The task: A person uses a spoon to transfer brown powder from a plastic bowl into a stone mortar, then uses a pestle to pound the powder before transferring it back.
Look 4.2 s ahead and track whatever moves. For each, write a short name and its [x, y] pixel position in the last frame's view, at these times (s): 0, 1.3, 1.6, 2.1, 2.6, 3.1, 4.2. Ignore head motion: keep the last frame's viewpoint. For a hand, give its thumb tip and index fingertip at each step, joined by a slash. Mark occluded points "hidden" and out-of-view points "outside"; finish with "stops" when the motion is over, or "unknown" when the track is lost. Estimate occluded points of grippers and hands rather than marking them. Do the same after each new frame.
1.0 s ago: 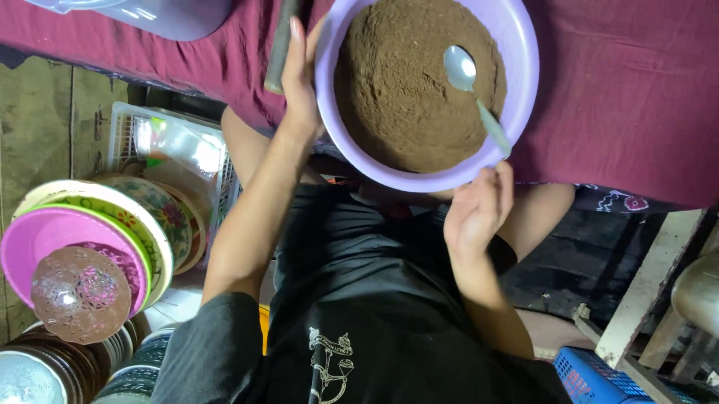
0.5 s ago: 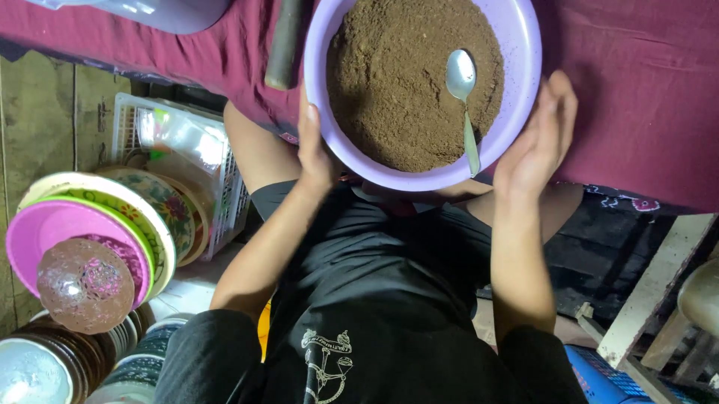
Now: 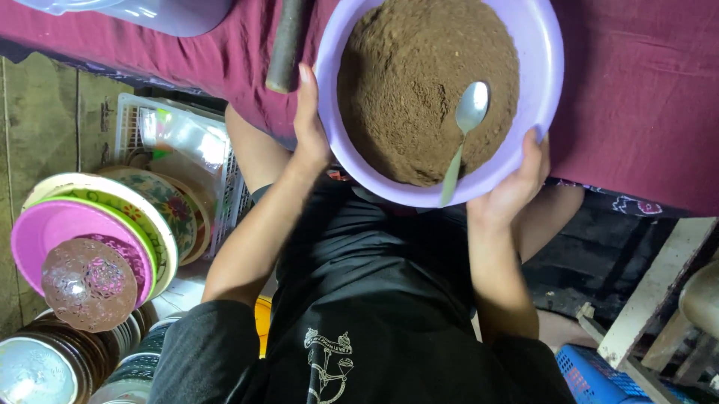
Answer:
purple plastic bowl of brown powder with spoon: [438, 83] [443, 74] [444, 75] [442, 73] [442, 73] [443, 66] [455, 69]
left hand: [300, 70]/[343, 52] [334, 46]/[322, 16] [335, 45]/[321, 16] [329, 24]/outside [333, 25]/[364, 14] [334, 24]/[357, 2] [330, 65]/[344, 42]
right hand: [533, 138]/[527, 108] [569, 91]/[542, 87] [565, 90]/[536, 92] [560, 85]/[532, 87] [558, 84]/[531, 86] [559, 84]/[531, 85] [578, 78]/[545, 78]

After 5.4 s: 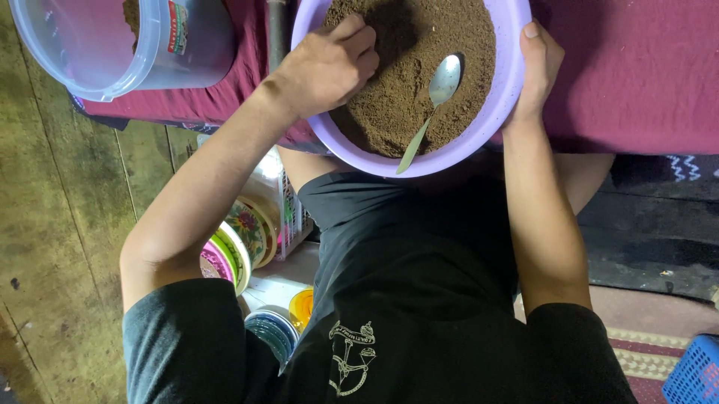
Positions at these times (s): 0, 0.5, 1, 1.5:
right hand: [530, 35]/[507, 49] [527, 30]/[508, 50] [524, 33]/[502, 46] [516, 29]/outside

